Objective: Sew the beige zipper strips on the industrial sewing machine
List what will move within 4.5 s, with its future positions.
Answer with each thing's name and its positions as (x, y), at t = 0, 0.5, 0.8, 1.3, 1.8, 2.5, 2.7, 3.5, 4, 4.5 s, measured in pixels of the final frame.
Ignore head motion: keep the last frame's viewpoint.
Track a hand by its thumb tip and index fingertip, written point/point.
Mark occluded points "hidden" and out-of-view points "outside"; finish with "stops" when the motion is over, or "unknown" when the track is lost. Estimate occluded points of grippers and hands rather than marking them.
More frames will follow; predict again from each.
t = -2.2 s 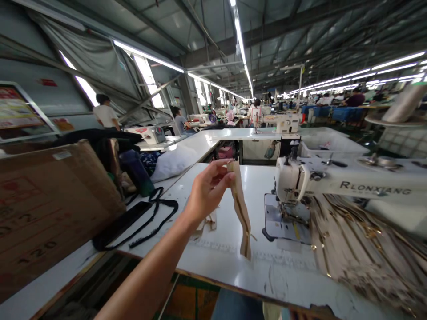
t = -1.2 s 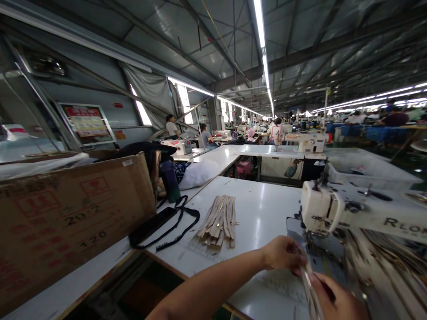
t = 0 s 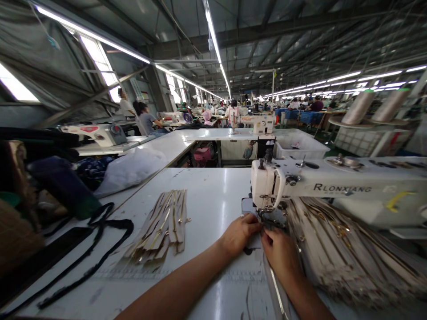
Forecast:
beige zipper strip: (273, 283) (273, 283) (272, 282) (271, 278) (270, 280) (272, 285) (271, 281) (270, 272) (265, 263) (264, 259)
right hand: (265, 234)/(261, 234) (266, 234)/(262, 232) (267, 235)/(263, 233) (267, 234)/(262, 230) (267, 234)/(262, 230) (268, 241)/(263, 234) (273, 252)/(267, 242) (273, 244)/(263, 241) (266, 230)/(261, 228) (265, 233)/(260, 227)

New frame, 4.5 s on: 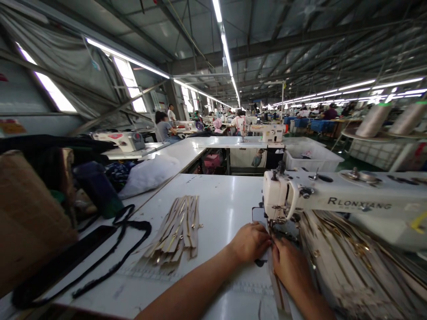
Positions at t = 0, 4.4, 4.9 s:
beige zipper strip: (275, 271) (256, 238) (250, 233)
left hand: (270, 243)/(272, 244) (260, 224)/(259, 233) (248, 211)/(250, 221)

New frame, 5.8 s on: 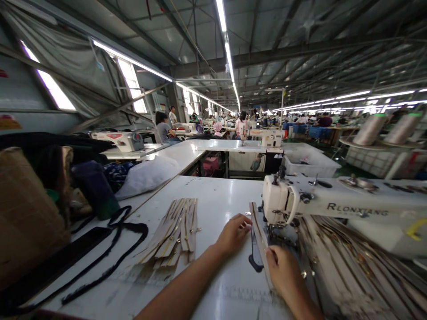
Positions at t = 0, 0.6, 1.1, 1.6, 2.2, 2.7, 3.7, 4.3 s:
beige zipper strip: (262, 244) (264, 247) (266, 246) (268, 238) (268, 240) (270, 241) (273, 240) (272, 236)
left hand: (251, 227)/(252, 225) (265, 244)/(271, 244) (264, 240)/(268, 240) (268, 231)/(270, 237) (268, 229)/(269, 235) (269, 239)/(271, 236) (271, 253)/(277, 253) (270, 250)/(275, 249)
right hand: (269, 247)/(264, 253) (276, 257)/(268, 252) (280, 263)/(270, 259) (279, 255)/(272, 248) (279, 254)/(271, 248) (280, 256)/(272, 250) (281, 262)/(280, 269) (281, 258)/(275, 257)

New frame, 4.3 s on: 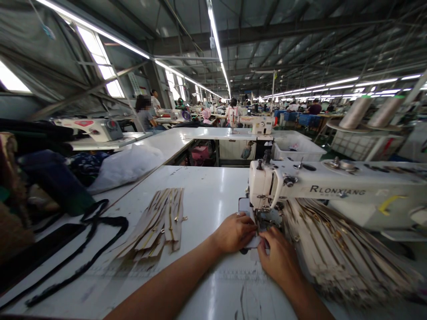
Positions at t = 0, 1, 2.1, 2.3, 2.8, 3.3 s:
beige zipper strip: (257, 220) (254, 220) (221, 221) (216, 223) (246, 236) (258, 249)
left hand: (255, 234)/(260, 233) (253, 233)/(256, 219) (230, 250)/(232, 251) (226, 252)/(230, 250) (246, 190)/(237, 189) (254, 228)/(251, 221)
right hand: (265, 241)/(260, 239) (261, 240)/(258, 229) (262, 237)/(257, 231) (263, 237)/(257, 231) (263, 235)/(258, 230) (258, 237)/(255, 239)

